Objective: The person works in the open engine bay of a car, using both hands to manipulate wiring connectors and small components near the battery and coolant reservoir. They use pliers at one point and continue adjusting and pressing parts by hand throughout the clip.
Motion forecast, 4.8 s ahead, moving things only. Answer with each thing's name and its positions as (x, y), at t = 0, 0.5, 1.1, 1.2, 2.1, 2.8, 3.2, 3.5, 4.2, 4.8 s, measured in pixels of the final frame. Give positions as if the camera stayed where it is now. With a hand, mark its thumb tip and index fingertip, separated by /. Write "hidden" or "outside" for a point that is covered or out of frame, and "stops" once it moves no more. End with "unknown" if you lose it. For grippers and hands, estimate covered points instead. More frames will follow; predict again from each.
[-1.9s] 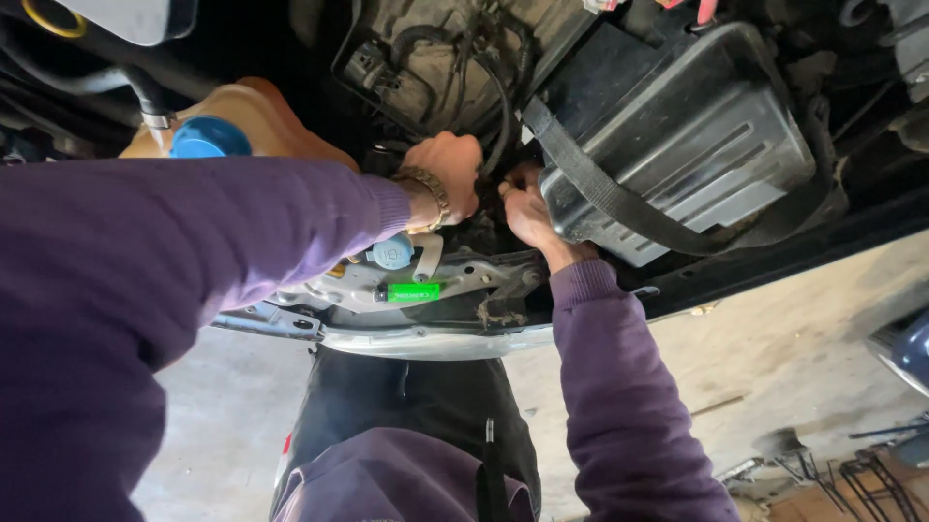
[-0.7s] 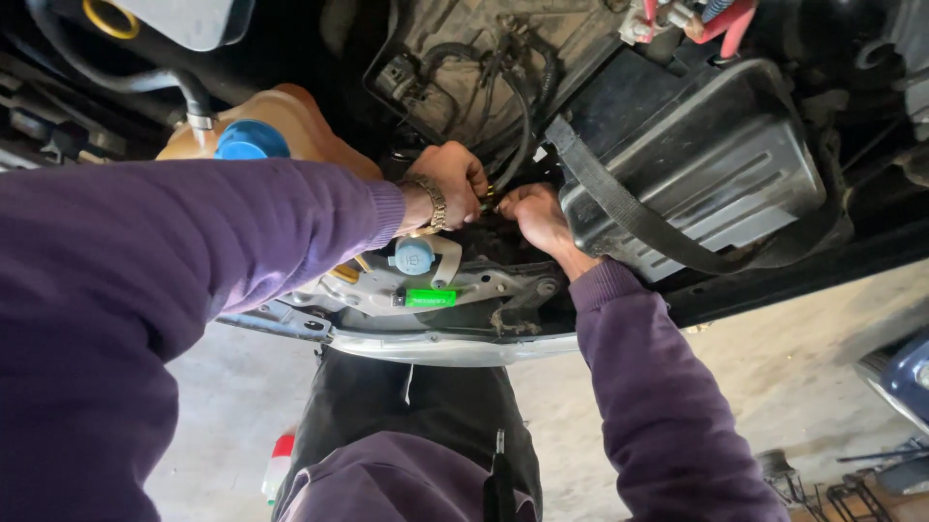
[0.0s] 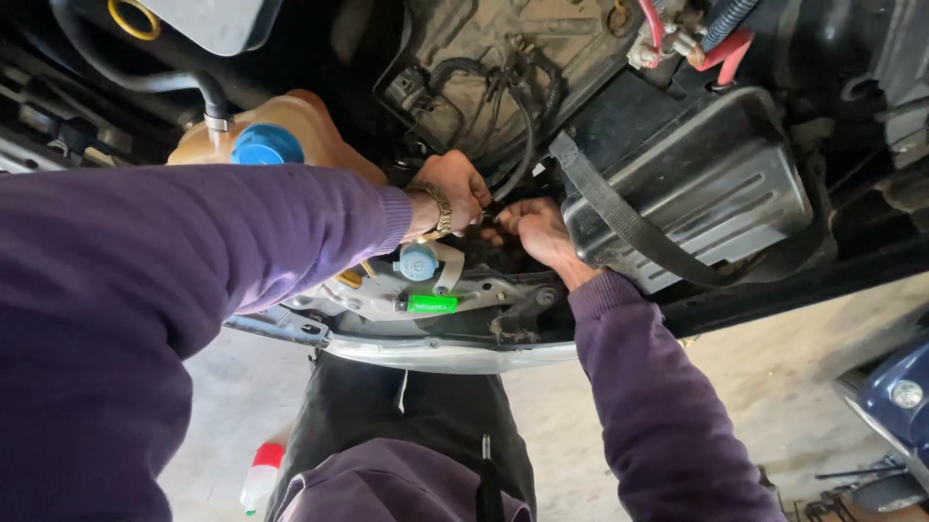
left hand: (473, 212)/(484, 203) (483, 212)/(479, 212) (482, 204)/(478, 201) (483, 207)/(481, 206) (489, 216)/(481, 214) (496, 222)/(471, 218) (485, 219)/(478, 215) (483, 221)/(480, 208) (488, 213)/(477, 212) (486, 218)/(483, 224)
right hand: (501, 216)/(495, 224) (499, 215)/(496, 225) (495, 217)/(498, 227) (494, 217)/(498, 225) (500, 214)/(497, 221) (505, 202)/(494, 218) (511, 205)/(497, 219) (511, 197)/(493, 221) (500, 214)/(492, 217) (499, 219)/(494, 224)

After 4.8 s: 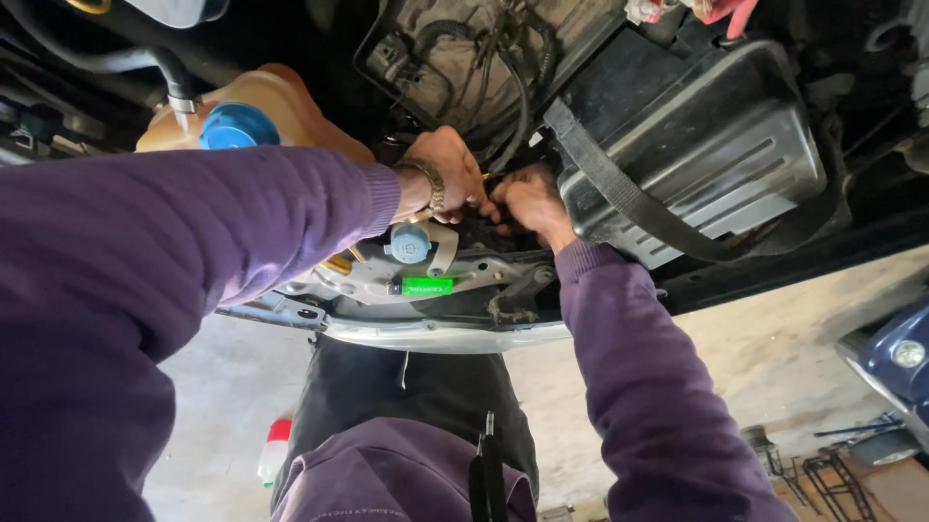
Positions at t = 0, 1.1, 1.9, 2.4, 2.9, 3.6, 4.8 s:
left hand: (480, 193)/(477, 199) (474, 197)/(455, 186) (476, 198)/(457, 179) (466, 183)/(453, 168) (466, 190)/(445, 175) (448, 160)/(443, 161) (467, 178)/(446, 172)
right hand: (497, 193)/(492, 198) (509, 177)/(490, 192) (503, 192)/(497, 205) (493, 191)/(491, 208) (488, 199)/(485, 214) (503, 217)/(499, 216) (480, 188)/(484, 198)

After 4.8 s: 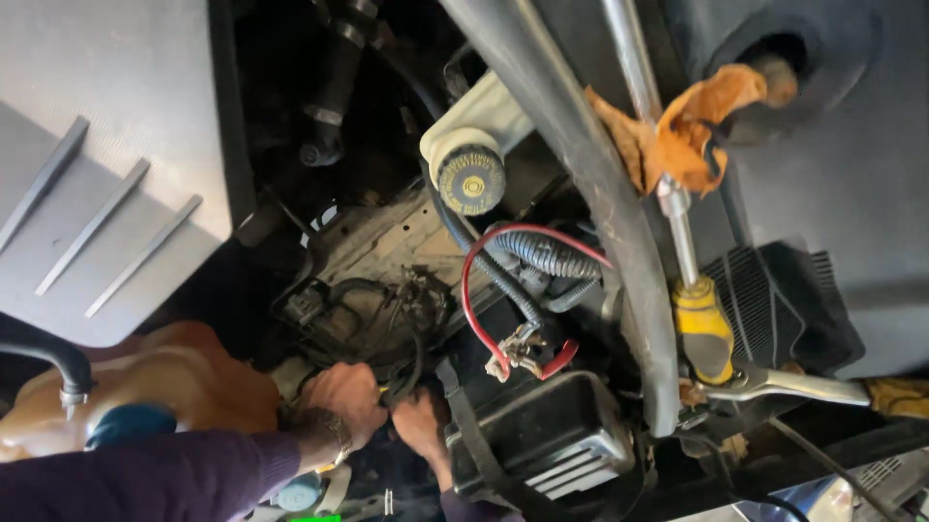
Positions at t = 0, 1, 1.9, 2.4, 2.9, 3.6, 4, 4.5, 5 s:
left hand: (379, 415)/(362, 404) (368, 401)/(368, 399) (386, 404)/(392, 390) (388, 399)/(390, 387) (386, 401)/(387, 389) (386, 398)/(386, 392) (385, 403)/(385, 398) (386, 400)/(381, 406) (388, 382)/(380, 381)
right hand: (393, 390)/(397, 394) (418, 378)/(407, 390) (408, 388)/(402, 369) (403, 387)/(400, 375) (397, 392)/(397, 380) (405, 392)/(399, 387) (401, 391)/(395, 385) (399, 387)/(394, 383) (408, 384)/(407, 374)

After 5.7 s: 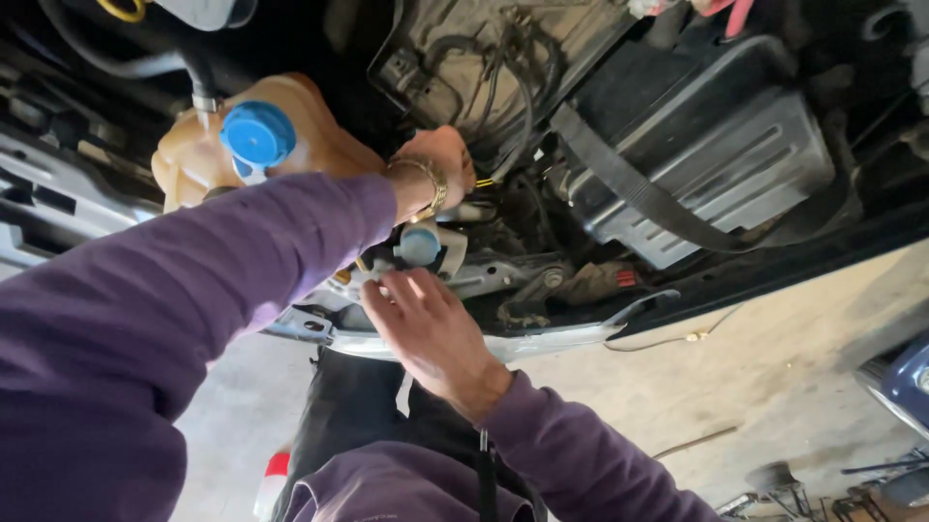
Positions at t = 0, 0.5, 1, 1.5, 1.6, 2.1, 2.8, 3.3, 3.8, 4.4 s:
yellow and black wires: (483, 183) (486, 183) (502, 179) (502, 170) (506, 181) (501, 180) (500, 183) (500, 183) (500, 179) hidden
left hand: (469, 174)/(460, 172) (460, 180)/(459, 181) (446, 190)/(446, 175) (456, 184)/(456, 174) (457, 179)/(456, 175) (459, 203)/(453, 181) (449, 196)/(452, 182) (448, 198)/(452, 186) (470, 210)/(462, 191) (471, 210)/(468, 207)
right hand: (385, 316)/(375, 286) (412, 317)/(428, 303) (496, 192)/(495, 178) (507, 189)/(503, 189) (505, 177)/(505, 192) (508, 184)/(514, 182) (512, 187)/(512, 182) (513, 183)/(514, 187) (527, 188)/(522, 184) (521, 194)/(536, 171)

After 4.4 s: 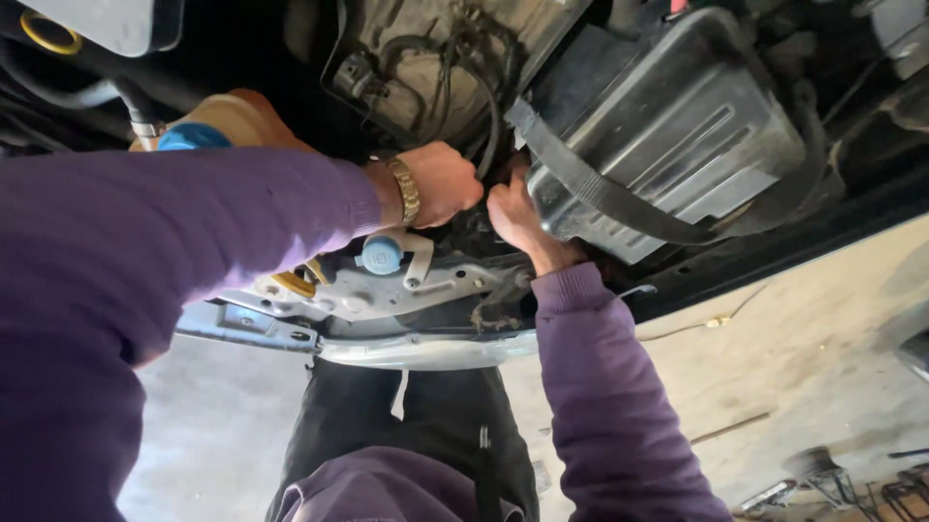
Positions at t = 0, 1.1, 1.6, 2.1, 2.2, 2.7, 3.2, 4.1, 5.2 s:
yellow-handled pliers: (298, 278) (298, 278) (298, 278) (298, 278) (298, 278) (298, 278) (298, 278) (246, 219) (187, 146)
black electrical tape roll: (198, 234) (198, 234) (198, 234) (197, 249) (198, 260) (274, 326) (274, 312) (223, 301) (130, 249)
left hand: (452, 207)/(450, 204) (413, 188)/(419, 180) (39, 292)/(42, 262) (167, 301)/(84, 258) (160, 312)/(81, 277) (75, 455)/(14, 377) (128, 383)/(118, 365) outside/(7, 381) outside
right hand: (504, 188)/(520, 164) (505, 278)/(491, 249) unknown

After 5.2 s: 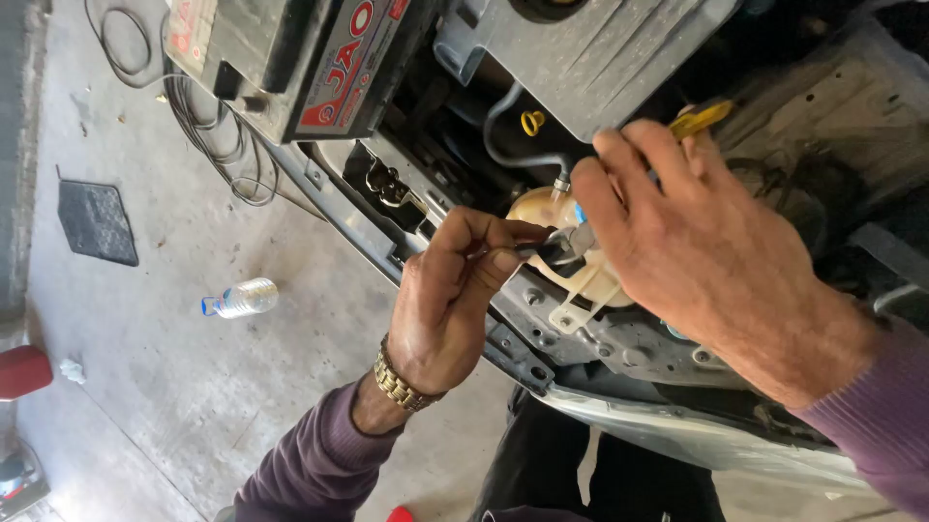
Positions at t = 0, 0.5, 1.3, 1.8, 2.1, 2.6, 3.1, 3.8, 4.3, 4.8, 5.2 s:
yellow-handled pliers: (627, 196) (619, 217) (632, 225) (617, 241) (601, 253) (594, 260) (594, 260) (594, 260) (594, 260) hidden hidden
black electrical tape roll: (562, 252) (564, 276) (583, 285) (540, 284) (540, 284) (540, 284) (540, 284) (540, 284) hidden hidden hidden
short strip of black tape: hidden hidden (560, 248) (583, 269) (598, 283) (626, 308) (793, 363) (816, 342) hidden hidden hidden
yellow and black wires: (721, 279) (721, 279) (721, 279) (721, 279) (721, 279) (721, 279) (721, 279) (721, 279) (738, 282) (738, 297) (744, 288)
left hand: (510, 252)/(510, 246) (540, 258)/(536, 251) (551, 230)/(554, 238) (492, 220)/(498, 220) (470, 228)/(476, 221) (606, 295)/(621, 289) (768, 345)/(773, 347) (769, 319)/(769, 307) (726, 291)/(721, 282) (739, 287)/(724, 274) (742, 281)/(736, 277)
right hand: (615, 209)/(610, 162) (605, 219)/(638, 205) (624, 223)/(642, 211) (608, 226)/(604, 187) (616, 260)/(629, 214) (670, 339)/(691, 266) (824, 393)/(849, 369) (829, 358)/(840, 342) (798, 333)/(827, 281) (801, 327)/(828, 256) (790, 330)/(816, 260)

